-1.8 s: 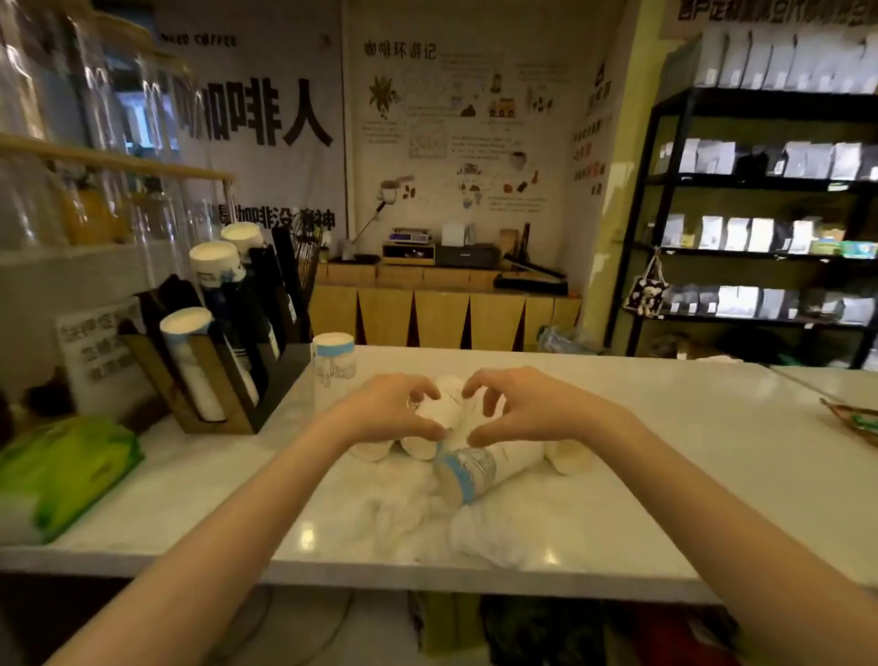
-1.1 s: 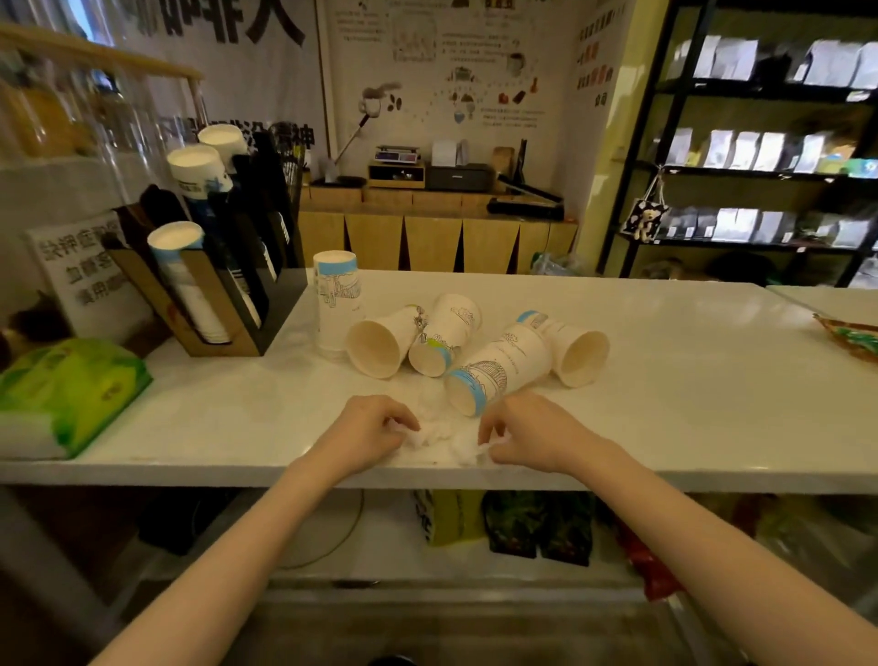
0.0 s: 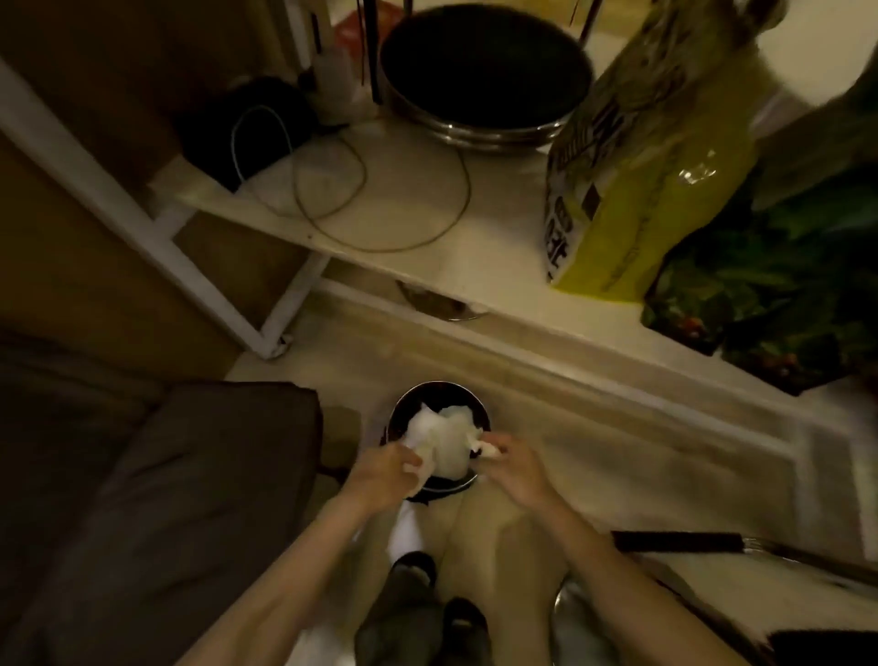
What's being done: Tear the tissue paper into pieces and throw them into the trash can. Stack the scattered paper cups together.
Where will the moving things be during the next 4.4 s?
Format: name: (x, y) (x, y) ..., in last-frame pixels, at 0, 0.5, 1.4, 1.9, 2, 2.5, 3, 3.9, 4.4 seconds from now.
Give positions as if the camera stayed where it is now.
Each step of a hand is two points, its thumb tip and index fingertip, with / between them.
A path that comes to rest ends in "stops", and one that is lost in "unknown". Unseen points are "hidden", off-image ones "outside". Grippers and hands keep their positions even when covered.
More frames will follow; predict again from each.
left hand: (412, 466)/(418, 458) (439, 453)/(435, 429) (555, 388)/(534, 324) unknown
right hand: (474, 469)/(476, 443) (443, 473)/(467, 428) (558, 405)/(546, 332) unknown

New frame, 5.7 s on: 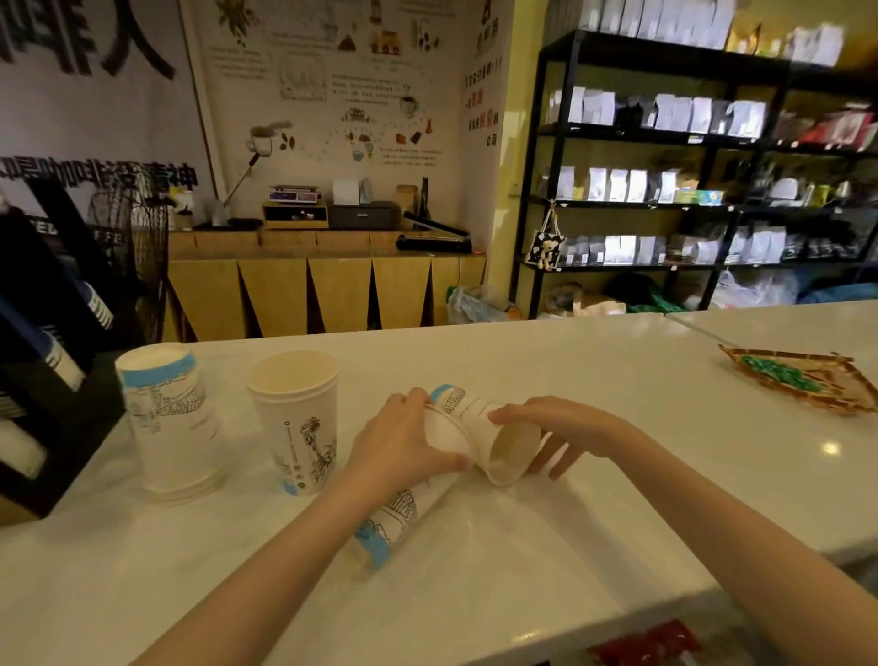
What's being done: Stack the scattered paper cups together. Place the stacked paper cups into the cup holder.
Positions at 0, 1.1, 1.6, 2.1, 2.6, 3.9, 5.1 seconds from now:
white paper cup with statue drawing: (298, 428) (298, 428) (298, 428) (298, 428) (289, 435) (140, 340) (88, 315)
white paper cup with bridge drawing: (414, 488) (299, 351) (298, 383) (287, 380) (294, 374) hidden hidden
white paper cup with blue base: (487, 433) (327, 242) (293, 346) (282, 358) (287, 348) hidden hidden
white paper cup with blue band and building drawing: (171, 420) (171, 420) (171, 420) (171, 420) (171, 420) (183, 458) (132, 433)
left hand: (473, 458)/(435, 401) (341, 370)/(256, 296) (347, 388)/(269, 316) (336, 385)/(254, 315) (311, 386)/(301, 340) (188, 406)/(136, 402) (153, 387)/(88, 336)
right hand: (488, 418)/(505, 421) (337, 180)/(339, 166) (256, 357)/(263, 305) (284, 379)/(293, 314) (294, 470)/(290, 408) (118, 329)/(142, 263) (125, 338)/(119, 329)

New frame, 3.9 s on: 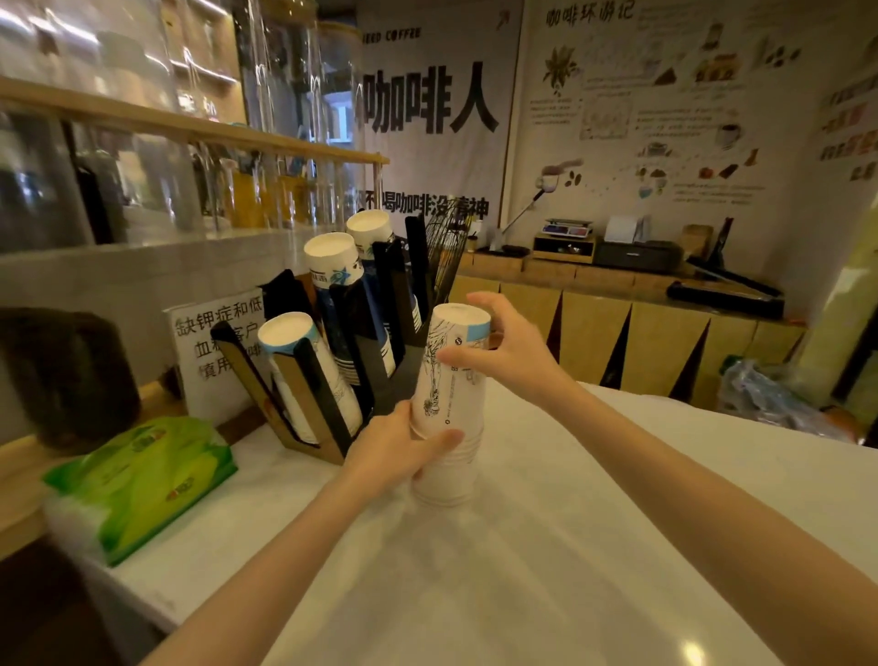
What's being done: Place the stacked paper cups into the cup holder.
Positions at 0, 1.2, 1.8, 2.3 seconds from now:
white paper cup with statue drawing: (454, 368) (433, 343) (268, 143) (244, 258)
white paper cup with blue band and building drawing: (446, 474) (425, 442) (291, 291) (273, 354)
left hand: (463, 429)/(425, 406) (448, 408)/(416, 349) (319, 246)/(276, 180) (291, 336)/(276, 285)
right hand: (438, 350)/(464, 295) (442, 361)/(436, 348) (295, 193)/(300, 182) (258, 292)/(282, 275)

